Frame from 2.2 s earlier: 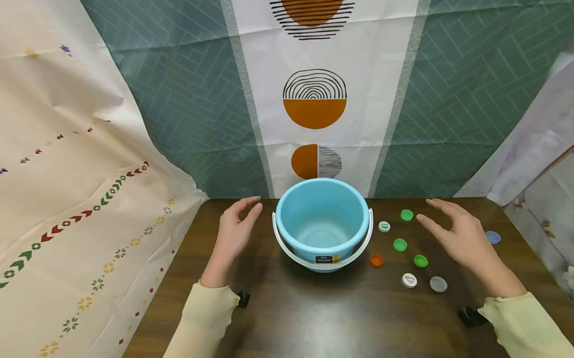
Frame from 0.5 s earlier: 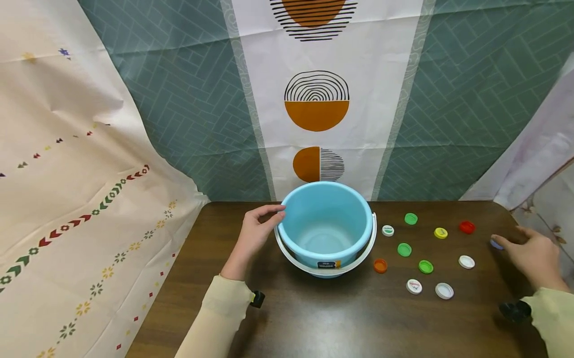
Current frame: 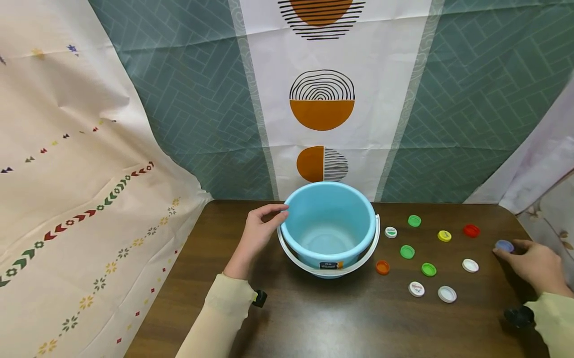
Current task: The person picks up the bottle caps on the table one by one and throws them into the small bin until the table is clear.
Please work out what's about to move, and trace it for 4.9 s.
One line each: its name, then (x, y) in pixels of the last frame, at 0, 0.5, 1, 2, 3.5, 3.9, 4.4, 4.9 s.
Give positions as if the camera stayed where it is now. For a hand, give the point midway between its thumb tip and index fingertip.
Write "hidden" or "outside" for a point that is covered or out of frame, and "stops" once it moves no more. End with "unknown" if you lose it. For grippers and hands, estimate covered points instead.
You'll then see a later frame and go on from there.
blue bottle cap: (504, 247) (501, 248) (502, 241) (465, 199) (381, 182) (369, 184) (347, 191) (331, 199)
right hand: (508, 246) (503, 249) (506, 244) (465, 201) (378, 182) (366, 182) (344, 192) (328, 199)

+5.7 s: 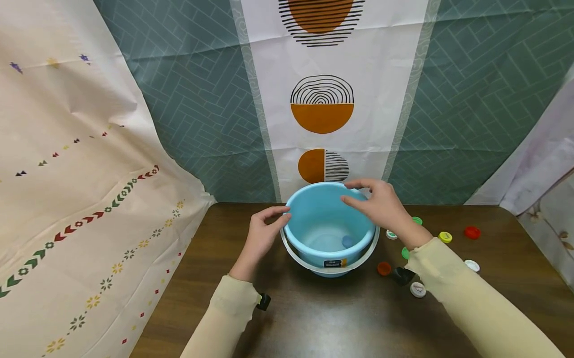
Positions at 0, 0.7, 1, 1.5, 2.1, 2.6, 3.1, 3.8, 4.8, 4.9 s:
red bottle cap: (473, 232) (473, 232) (473, 232) (473, 232) (473, 232) (471, 232) (471, 234) (471, 230) (450, 209) (450, 208)
right hand: (342, 192) (440, 180) (477, 195) (492, 220) (479, 231) (470, 233) (470, 237) (470, 232) (451, 214) (452, 211)

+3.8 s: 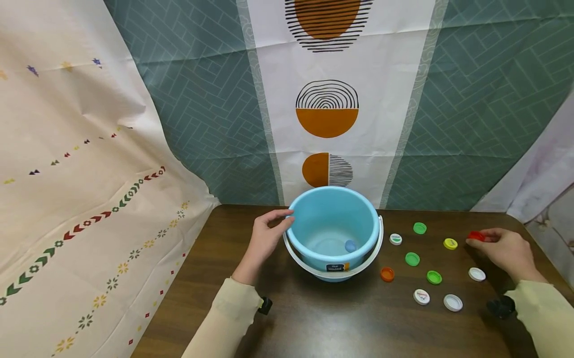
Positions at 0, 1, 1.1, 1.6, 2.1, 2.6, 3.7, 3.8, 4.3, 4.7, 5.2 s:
red bottle cap: (476, 237) (457, 216) (456, 214) (449, 204) (428, 192) (407, 188) (370, 183) (367, 184) (350, 191) (342, 197) (338, 199)
right hand: (476, 239) (456, 220) (457, 217) (449, 207) (426, 193) (405, 189) (368, 184) (365, 185) (346, 193) (339, 198) (335, 201)

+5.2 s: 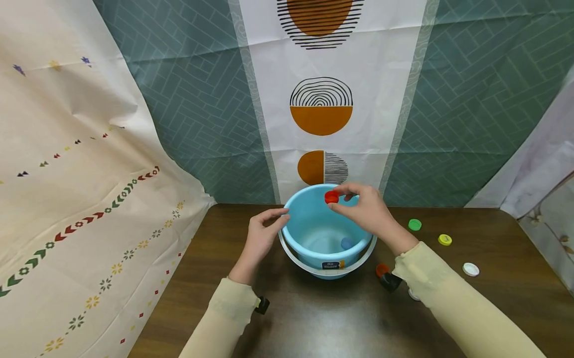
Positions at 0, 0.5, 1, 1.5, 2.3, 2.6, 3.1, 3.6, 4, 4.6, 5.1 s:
red bottle cap: (332, 197) (336, 238) stops
right hand: (329, 199) (332, 195) (350, 189) (404, 182) (474, 211) (486, 233) (473, 257) (467, 265) (469, 267) stops

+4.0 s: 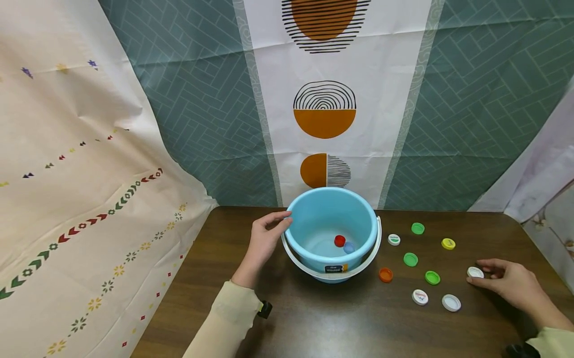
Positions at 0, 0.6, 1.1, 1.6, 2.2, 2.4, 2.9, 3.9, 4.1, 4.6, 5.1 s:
white bottle cap: (475, 272) (476, 274) (478, 269) (467, 245) (422, 209) (409, 202) (385, 193) (348, 195) (341, 196) (327, 196) (320, 199)
right hand: (473, 271) (475, 275) (476, 270) (464, 248) (419, 213) (407, 205) (383, 195) (345, 196) (337, 197) (323, 198) (316, 202)

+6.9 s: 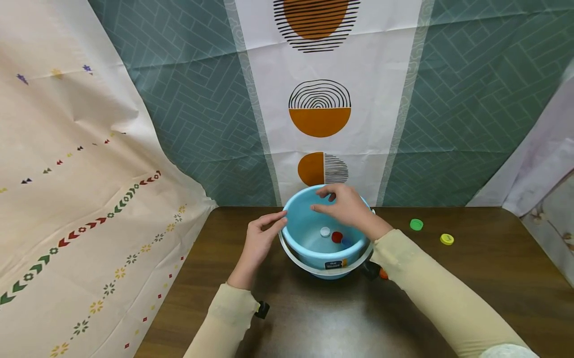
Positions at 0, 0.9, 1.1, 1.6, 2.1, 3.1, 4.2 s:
right hand: (312, 201) (372, 186) (399, 187) (446, 201) (456, 222) (445, 239) (448, 241)

